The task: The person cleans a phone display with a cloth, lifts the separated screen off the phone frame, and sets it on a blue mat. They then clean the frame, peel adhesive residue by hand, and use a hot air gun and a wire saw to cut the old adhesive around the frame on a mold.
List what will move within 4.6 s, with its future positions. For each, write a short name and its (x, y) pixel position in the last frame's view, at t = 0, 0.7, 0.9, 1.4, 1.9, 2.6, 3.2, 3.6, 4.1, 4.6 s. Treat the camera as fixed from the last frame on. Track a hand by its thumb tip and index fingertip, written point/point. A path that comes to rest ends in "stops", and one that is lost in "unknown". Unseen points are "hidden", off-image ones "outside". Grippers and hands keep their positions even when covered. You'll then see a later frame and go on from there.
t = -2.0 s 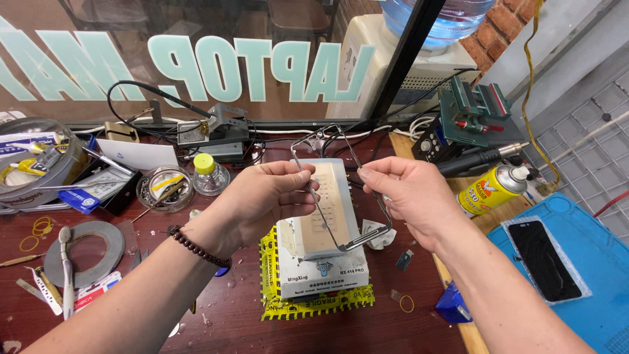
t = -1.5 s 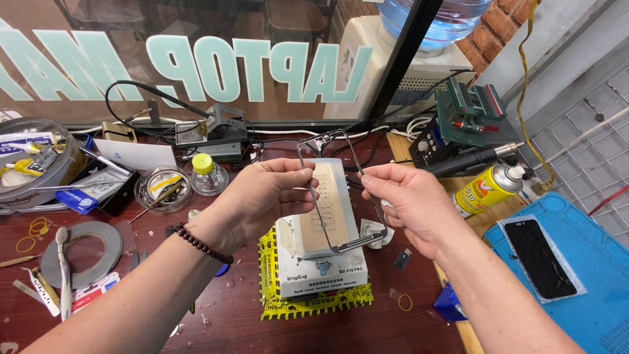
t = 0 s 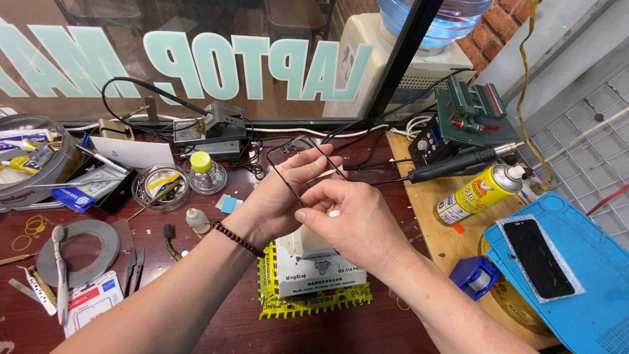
thin black phone bezel frame: (307, 182) (320, 201) (319, 201) (318, 203) (319, 202) stops
left hand: (322, 160)/(332, 148) (299, 182)/(296, 180) (299, 185)/(295, 183) (297, 189)/(287, 172) (300, 248)/(305, 161) (304, 248)/(303, 169) (302, 240)/(303, 172) (302, 240)/(305, 169) (302, 241)/(305, 171) (309, 241)/(314, 173)
right hand: (299, 216)/(305, 204) (335, 199)/(338, 197) (334, 200)/(339, 194) (333, 202)/(339, 191) (332, 234)/(330, 161) (337, 236)/(322, 165) (336, 226)/(317, 160) (337, 225)/(317, 160) (336, 226)/(317, 160) (336, 197)/(344, 171)

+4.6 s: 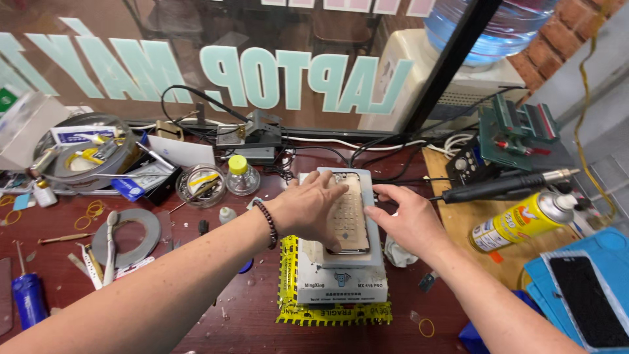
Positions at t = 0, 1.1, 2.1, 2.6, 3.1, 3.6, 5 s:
left hand: (333, 255)/(344, 187) (325, 257)/(338, 191) (338, 259)/(329, 199) (339, 255)/(324, 199) (341, 252)/(321, 190) (341, 255)/(322, 194) (304, 227)/(299, 229)
right hand: (365, 213)/(375, 187) (351, 248)/(360, 197) (352, 195)/(351, 169) (351, 198)/(344, 166) (350, 198)/(344, 165) (356, 197)/(350, 169) (392, 232)/(390, 229)

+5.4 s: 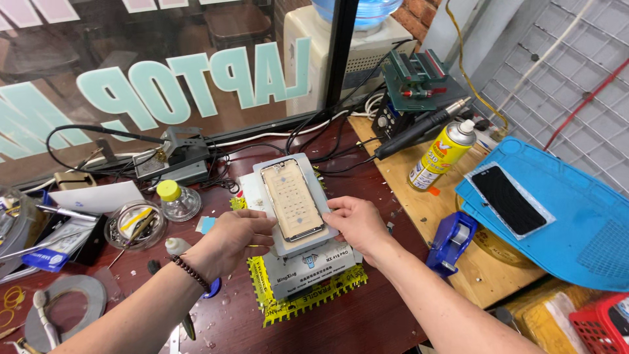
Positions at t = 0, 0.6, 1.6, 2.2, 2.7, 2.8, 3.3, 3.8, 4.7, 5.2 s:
slim metal craft knife: hidden hidden hidden hidden hidden hidden hidden hidden outside (163, 267)
left hand: (274, 219)/(271, 222) (278, 220)/(272, 224) (277, 209)/(271, 214) (231, 265)/(230, 269) (163, 284)/(165, 287) (140, 285)/(140, 290) outside outside outside (172, 268)/(171, 270)
right hand: (324, 216)/(323, 206) (321, 222)/(323, 213) (319, 208)/(316, 205) (311, 179)/(313, 170) (228, 226)/(228, 207) (198, 240)/(198, 222) (29, 287)/(30, 274) outside outside (176, 242)/(182, 251)

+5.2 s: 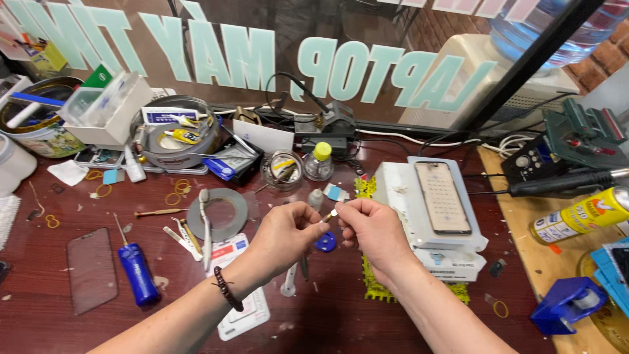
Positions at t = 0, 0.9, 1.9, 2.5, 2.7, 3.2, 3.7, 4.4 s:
slim metal craft knife: (319, 222) (376, 231) (363, 218) (371, 222) (373, 226) (369, 239) (377, 235) (361, 248)
left hand: (327, 225)/(321, 227) (387, 225)/(380, 243) (380, 209)/(370, 220) (382, 219)/(373, 229) (383, 225)/(371, 237) (377, 239)/(367, 252) (384, 231)/(373, 247) (370, 251)/(360, 258)
right hand: (339, 206)/(339, 216) (396, 219)/(393, 227) (378, 205)/(379, 220) (387, 210)/(386, 223) (386, 215)/(389, 229) (382, 231)/(385, 244) (388, 224)/(389, 237) (373, 239)/(373, 252)

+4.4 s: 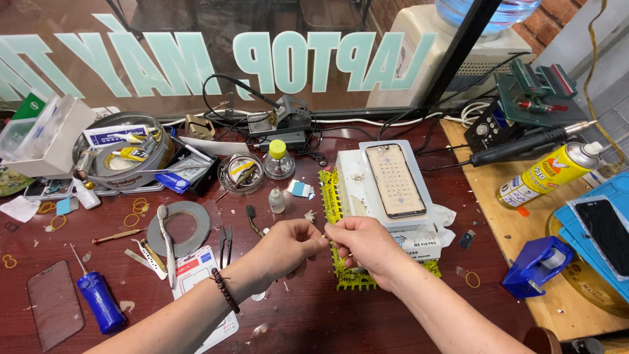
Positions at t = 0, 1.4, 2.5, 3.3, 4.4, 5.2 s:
slim metal craft knife: (316, 239) (305, 217) (288, 214) (289, 214) (302, 200) (221, 249)
left hand: (325, 240)/(317, 249) (315, 215)/(315, 229) (296, 207)/(298, 218) (294, 201)/(299, 212) (316, 201)/(314, 216) (236, 202)/(243, 207)
right hand: (328, 228)/(330, 241) (315, 202)/(320, 216) (304, 184)/(301, 200) (313, 184)/(315, 194) (316, 194)/(317, 202) (292, 203)/(295, 201)

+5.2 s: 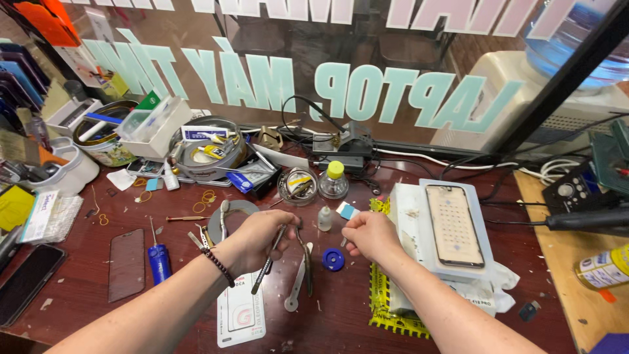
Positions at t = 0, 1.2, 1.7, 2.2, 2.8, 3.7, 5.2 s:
slim metal craft knife: (268, 260) (232, 229) hidden hidden hidden hidden hidden
blue blade box lid: (250, 177) (243, 177) (250, 156) (253, 154) (256, 155) (256, 157) (250, 163)
small wrapped blade packet: hidden hidden hidden hidden hidden (255, 187) (247, 206)
left hand: (291, 218)/(296, 225) (251, 185)/(247, 191) (250, 189)/(249, 185) (244, 182)/(245, 177) (254, 189)/(247, 191) (251, 192)/(250, 199) (237, 213)/(238, 211)
right hand: (342, 230)/(345, 229) (255, 197)/(261, 180) (263, 171)/(266, 169) (266, 170)/(271, 169) (268, 170)/(272, 169) (269, 172)/(275, 172) (263, 178)/(267, 174)

